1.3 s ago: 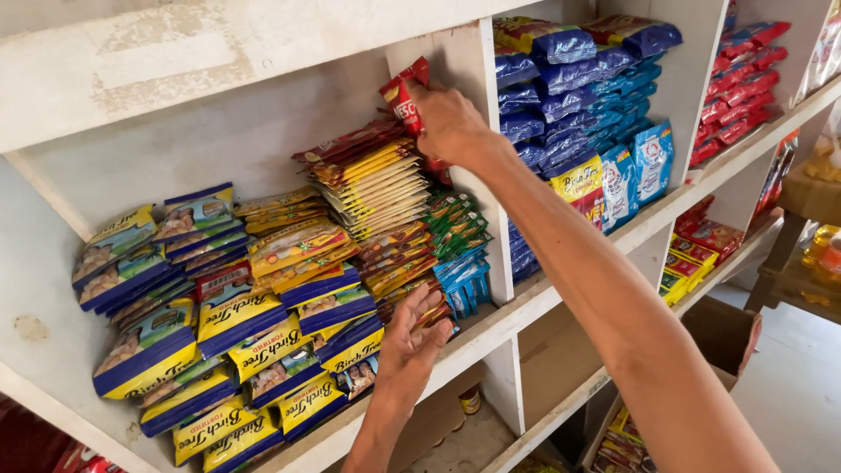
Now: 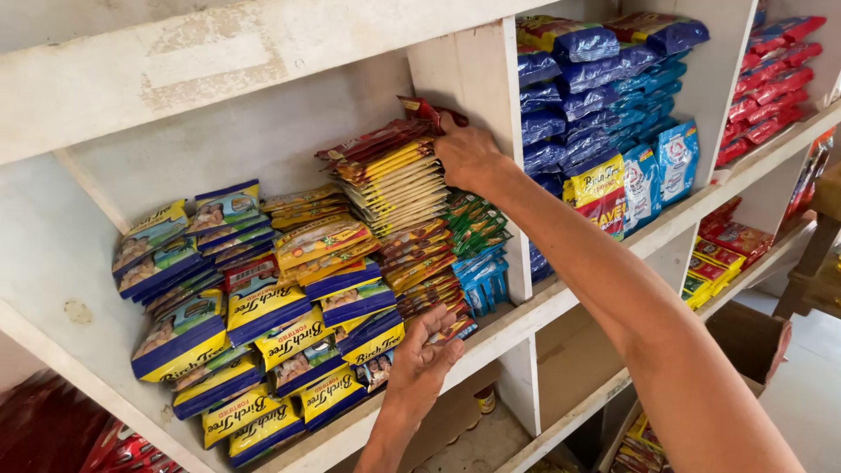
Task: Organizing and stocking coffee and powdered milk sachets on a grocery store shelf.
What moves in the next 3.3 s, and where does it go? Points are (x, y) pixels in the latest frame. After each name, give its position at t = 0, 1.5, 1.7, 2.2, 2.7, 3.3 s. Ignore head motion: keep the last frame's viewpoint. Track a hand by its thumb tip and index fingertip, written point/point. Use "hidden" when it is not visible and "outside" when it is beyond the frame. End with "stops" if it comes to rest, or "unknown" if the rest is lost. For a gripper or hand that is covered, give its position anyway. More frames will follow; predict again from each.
red Nescafe coffee sachet: (431, 120) (425, 122) (421, 120) (420, 126) (413, 124) (423, 135)
left hand: (460, 343)/(445, 310) (493, 218)/(450, 184) (491, 223)/(450, 189) (492, 200)/(444, 161) (489, 197)/(448, 161) (495, 200)/(462, 165)
right hand: (458, 170)/(452, 155) (443, 148)/(442, 135) (438, 148)/(442, 127) (439, 134)/(440, 123) (433, 139)/(430, 123) (447, 153)/(444, 130)

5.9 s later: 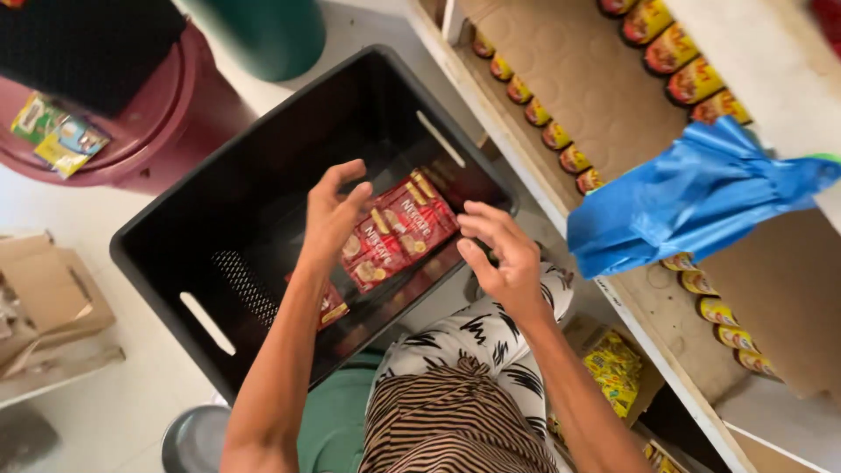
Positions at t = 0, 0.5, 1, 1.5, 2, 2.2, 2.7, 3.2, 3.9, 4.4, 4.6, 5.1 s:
red Nescafe coffee sachet: (371, 255) (372, 259) (372, 256) (452, 210) (608, 227) (666, 254) (737, 327) outside hidden hidden hidden hidden
left hand: (367, 186)/(361, 164) (375, 253)/(352, 202) (368, 251)/(368, 238) (430, 204)/(432, 185) (559, 191)/(569, 182) (620, 228)/(621, 209) (726, 262)/(731, 272) outside outside outside outside outside
right hand: (464, 241)/(465, 220) (459, 225)/(460, 206) (459, 233)/(460, 211) (488, 231)/(494, 176) (632, 243)/(646, 220) (697, 271)/(693, 246) (725, 367)/(711, 344) outside unknown

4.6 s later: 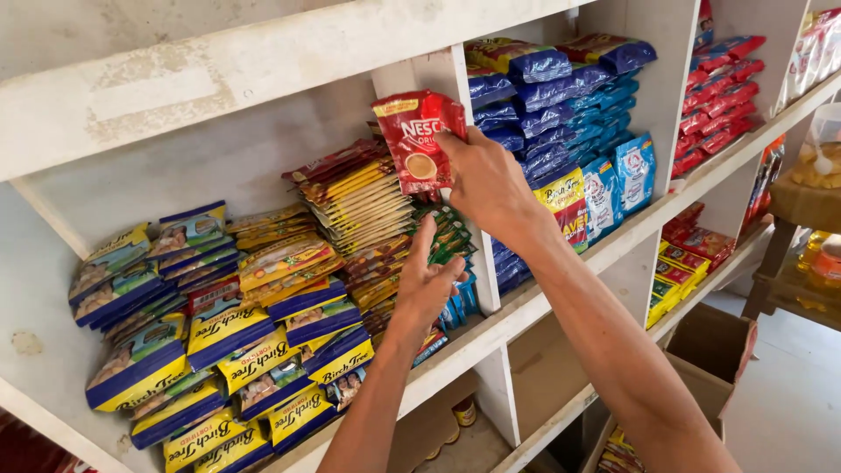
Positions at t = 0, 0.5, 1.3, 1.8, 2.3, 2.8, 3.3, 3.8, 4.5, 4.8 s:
red Nescafe coffee sachet: (420, 141) (435, 114) (406, 128) (412, 131) (399, 142) hidden hidden hidden hidden hidden
left hand: (460, 262)/(428, 217) (460, 251)/(423, 208) (459, 242)/(425, 199) (457, 243)/(425, 199) (451, 318)/(424, 272) outside outside outside outside outside
right hand: (461, 175)/(440, 133) (452, 152)/(437, 110) (418, 170)/(408, 149) (422, 179)/(398, 140) (422, 173)/(408, 125) (346, 472)/(327, 436) outside outside outside outside

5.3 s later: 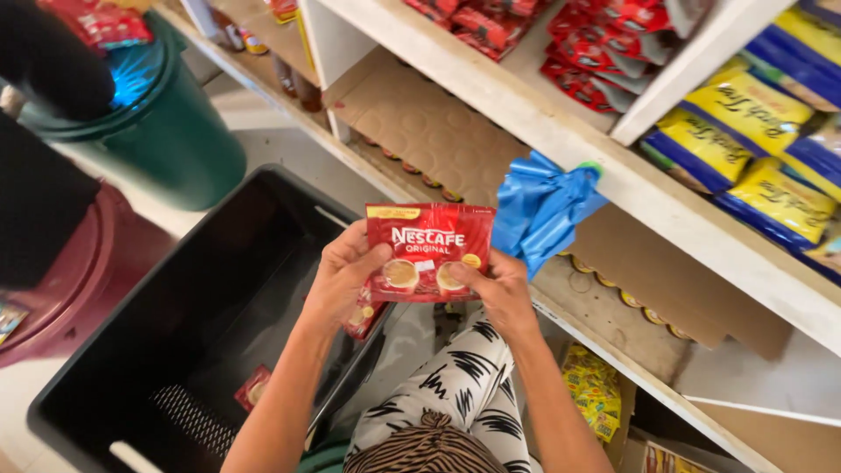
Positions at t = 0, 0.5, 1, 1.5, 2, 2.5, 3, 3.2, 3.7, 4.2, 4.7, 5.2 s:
red Nescafe coffee sachet: (427, 252) (509, 264) (565, 292) (606, 330) (758, 377) outside hidden hidden hidden hidden hidden hidden
left hand: (385, 241)/(397, 223) (470, 232)/(473, 228) (533, 254)/(544, 251) (573, 275)/(575, 271) (716, 286)/(708, 295) outside outside outside outside outside outside outside
right hand: (455, 269)/(453, 252) (528, 277)/(525, 265) (620, 288)/(604, 277) (658, 339)/(658, 334) (780, 411)/(778, 388) outside unknown

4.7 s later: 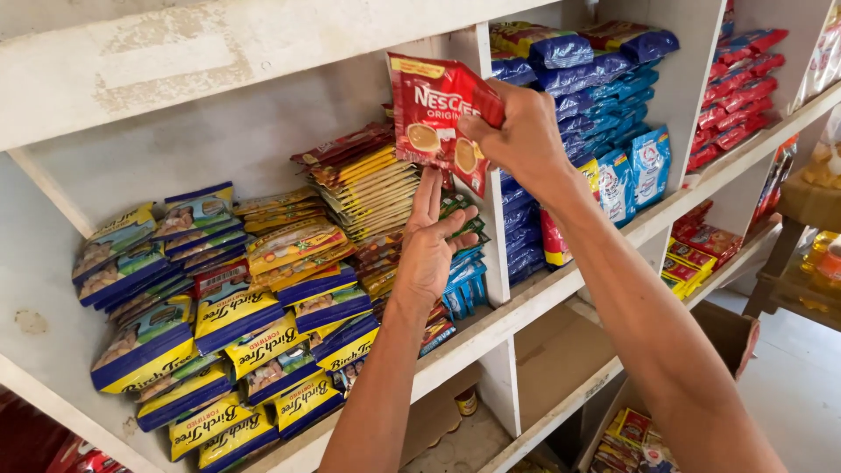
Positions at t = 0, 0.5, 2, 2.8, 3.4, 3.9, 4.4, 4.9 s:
red Nescafe coffee sachet: (444, 121) (445, 111) (410, 135) (407, 139) (409, 139) (415, 138) stops
left hand: (462, 217)/(434, 166) (449, 236)/(422, 192) (446, 242)/(421, 203) (453, 224)/(424, 193) (460, 216)/(424, 187) (458, 218)/(427, 190) (458, 272)/(439, 236) (402, 471)/(395, 420)
right hand: (462, 120)/(468, 108) (470, 107)/(475, 105) (410, 125)/(416, 121) (412, 138)/(424, 138) (406, 130)/(410, 113) (430, 130)/(422, 110) (434, 185)/(435, 177) (431, 223)/(438, 221)

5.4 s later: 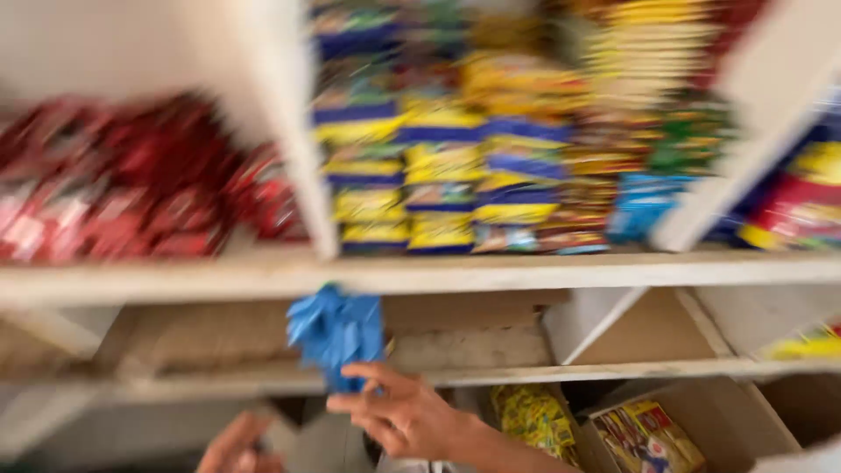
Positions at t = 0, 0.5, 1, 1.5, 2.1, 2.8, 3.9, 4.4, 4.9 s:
red Nescafe coffee sachet: hidden (220, 459) (220, 459) (222, 456) outside (161, 449) (355, 369) (438, 343) (515, 320)
right hand: (358, 417)/(340, 404) (236, 439)/(229, 433) (209, 441)/(203, 439) (215, 444)/(212, 437) (219, 434)/(212, 422) (256, 389)/(262, 396) (390, 379)/(384, 367) unknown

